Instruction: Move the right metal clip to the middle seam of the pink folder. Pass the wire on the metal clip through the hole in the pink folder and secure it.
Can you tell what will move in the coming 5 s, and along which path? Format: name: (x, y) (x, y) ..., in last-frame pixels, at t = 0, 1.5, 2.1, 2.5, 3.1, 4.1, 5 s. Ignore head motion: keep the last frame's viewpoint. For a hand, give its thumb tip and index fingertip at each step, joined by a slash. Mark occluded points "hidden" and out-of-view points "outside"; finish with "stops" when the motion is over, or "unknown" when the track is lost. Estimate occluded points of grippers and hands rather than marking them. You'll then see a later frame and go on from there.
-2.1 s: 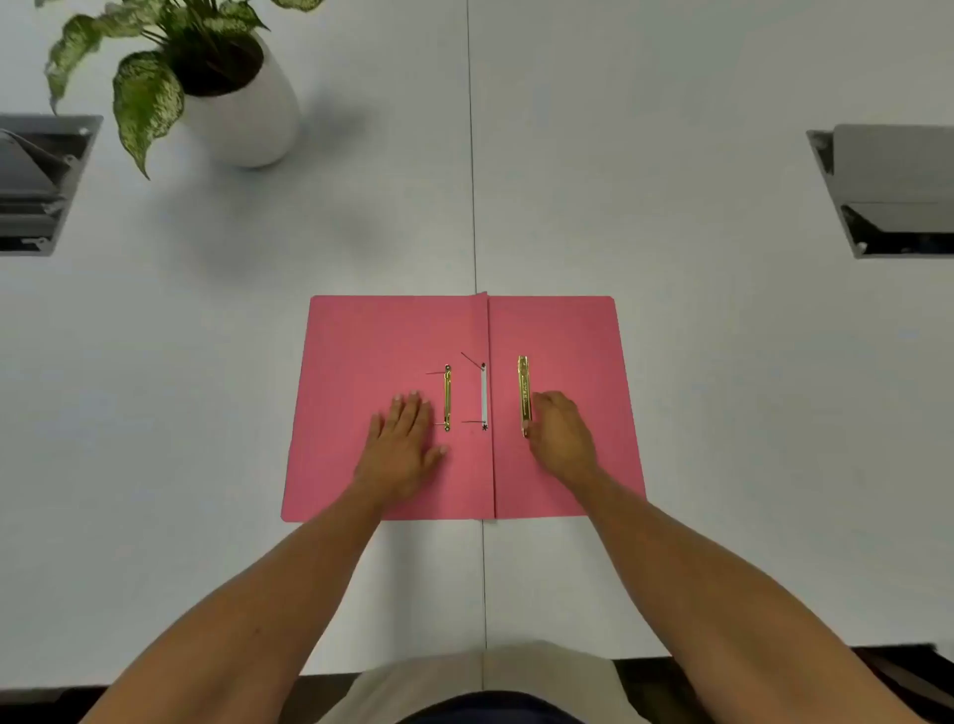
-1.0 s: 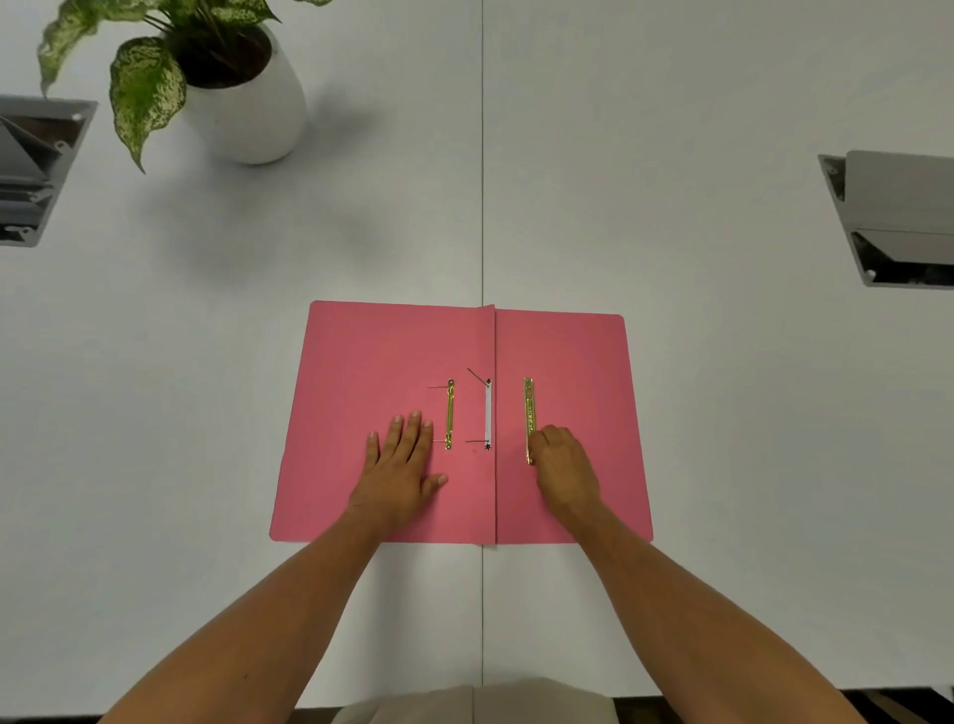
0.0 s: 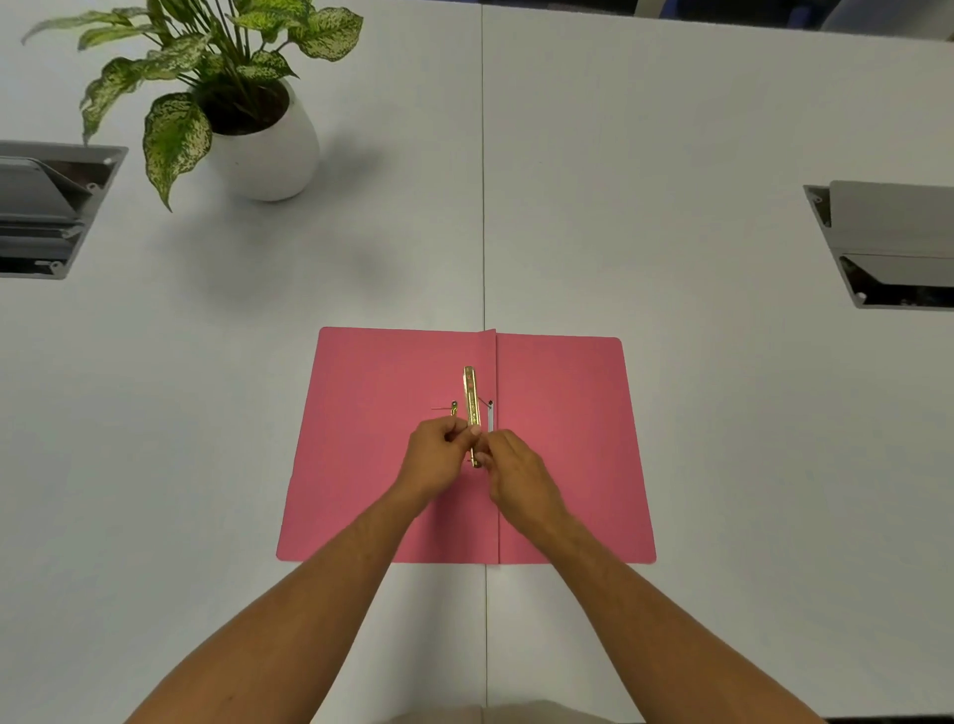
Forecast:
left hand: (476, 431)/(479, 451) (471, 432)/(472, 450) (472, 432)/(475, 447) (475, 431)/(480, 444) (470, 430)/(482, 443) (482, 459)/(486, 453) (480, 451)/(493, 443)
right hand: (490, 461)/(476, 449) (486, 416)/(474, 400) (494, 427)/(475, 399) (486, 422)/(483, 416) (480, 448)/(482, 434) (490, 439)/(489, 425) (492, 440)/(491, 428)

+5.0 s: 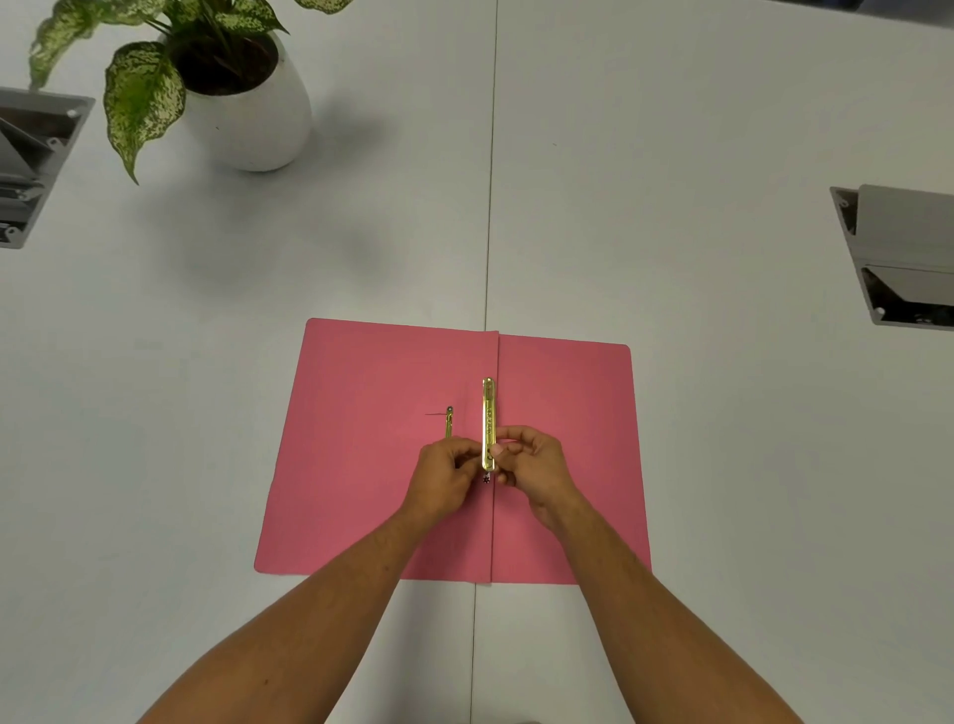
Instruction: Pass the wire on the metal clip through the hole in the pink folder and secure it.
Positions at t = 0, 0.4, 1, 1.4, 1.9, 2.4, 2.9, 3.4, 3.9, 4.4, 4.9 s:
gold metal clip bar: (489, 425) (491, 426) (492, 426) (490, 431) (489, 444) stops
right hand: (490, 454)/(490, 441) (493, 456)/(492, 442) (495, 453)/(495, 442) (494, 459)/(492, 446) (493, 472)/(493, 461) (500, 478)/(496, 467) (493, 412)/(486, 406) (486, 409)/(480, 406) (493, 407)/(490, 402) (491, 402)/(499, 387) (500, 433)/(489, 408)

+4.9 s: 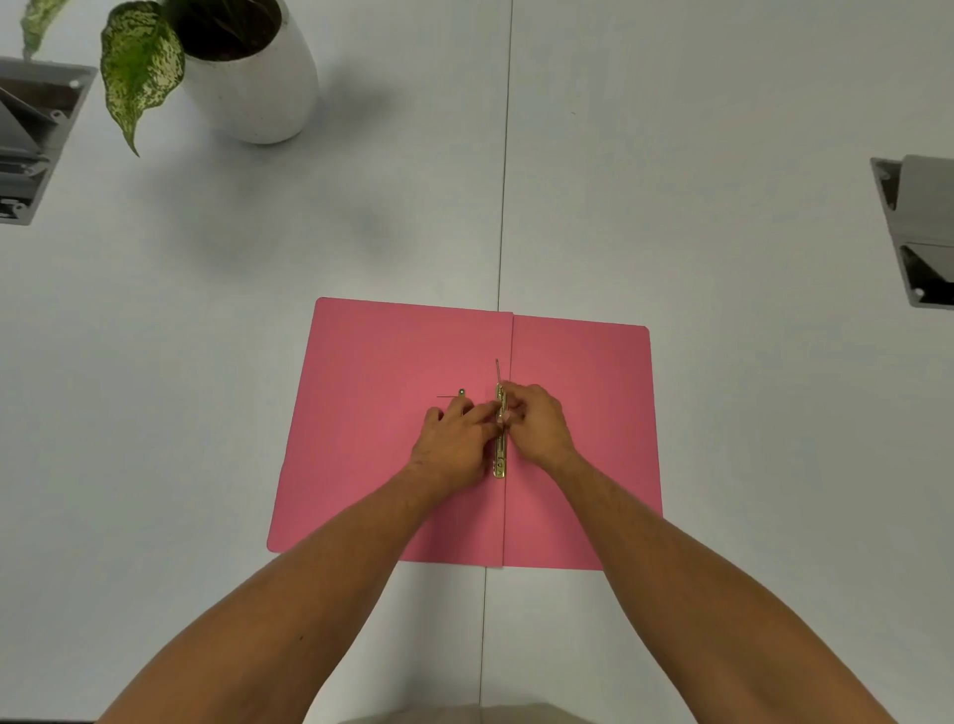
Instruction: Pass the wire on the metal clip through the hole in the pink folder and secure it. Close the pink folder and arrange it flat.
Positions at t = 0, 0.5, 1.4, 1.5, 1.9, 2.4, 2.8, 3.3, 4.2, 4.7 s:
gold metal clip bar: (499, 431) (501, 432) (502, 431) (501, 430) (501, 431) (501, 431) (502, 431) (500, 433) (523, 426) (523, 426)
pink folder: (475, 434) (475, 434) (475, 434) (475, 434) (475, 434) (475, 434) (475, 434) (475, 434) (475, 434) (497, 423)
left hand: (490, 449)/(499, 424) (494, 443)/(502, 425) (494, 453)/(498, 427) (495, 455)/(498, 427) (497, 459)/(498, 427) (496, 454)/(500, 425) (494, 450)/(500, 424) (488, 451)/(500, 421) (381, 454)/(314, 426) (346, 374)/(337, 391)
right hand: (512, 417)/(501, 391) (503, 466)/(507, 465) (506, 476)/(498, 472) (505, 476)/(499, 471) (503, 480)/(500, 482) (502, 489)/(501, 480) (505, 491)/(501, 485) (518, 492)/(507, 478) (535, 490)/(528, 472) (536, 480)/(525, 433)

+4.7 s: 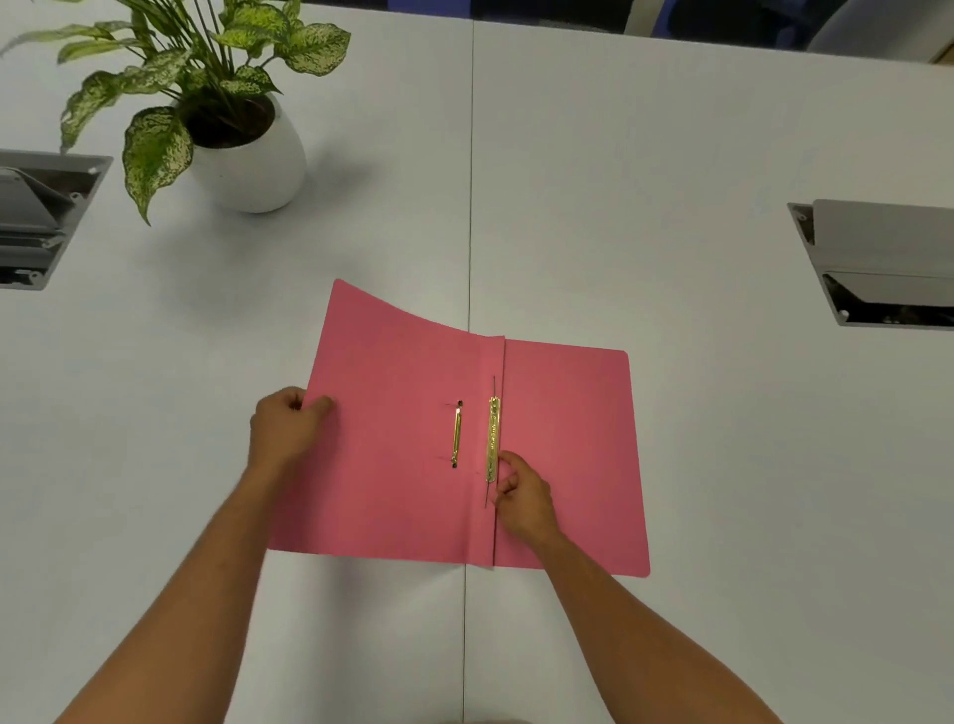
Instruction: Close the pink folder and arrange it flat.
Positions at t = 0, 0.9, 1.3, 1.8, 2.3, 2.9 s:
pink folder: (467, 442) (533, 434) (525, 453) (505, 444) (426, 378) (400, 306)
left hand: (327, 401)/(320, 417) (473, 466)/(454, 450) (462, 482)/(432, 459) (438, 475)/(433, 458) (358, 398)/(345, 373) (342, 315)/(324, 284)
right hand: (508, 498)/(496, 454) (622, 402)/(570, 421) (588, 475)/(593, 452) (564, 482)/(585, 456) (492, 408)/(505, 387) (454, 326)/(470, 305)

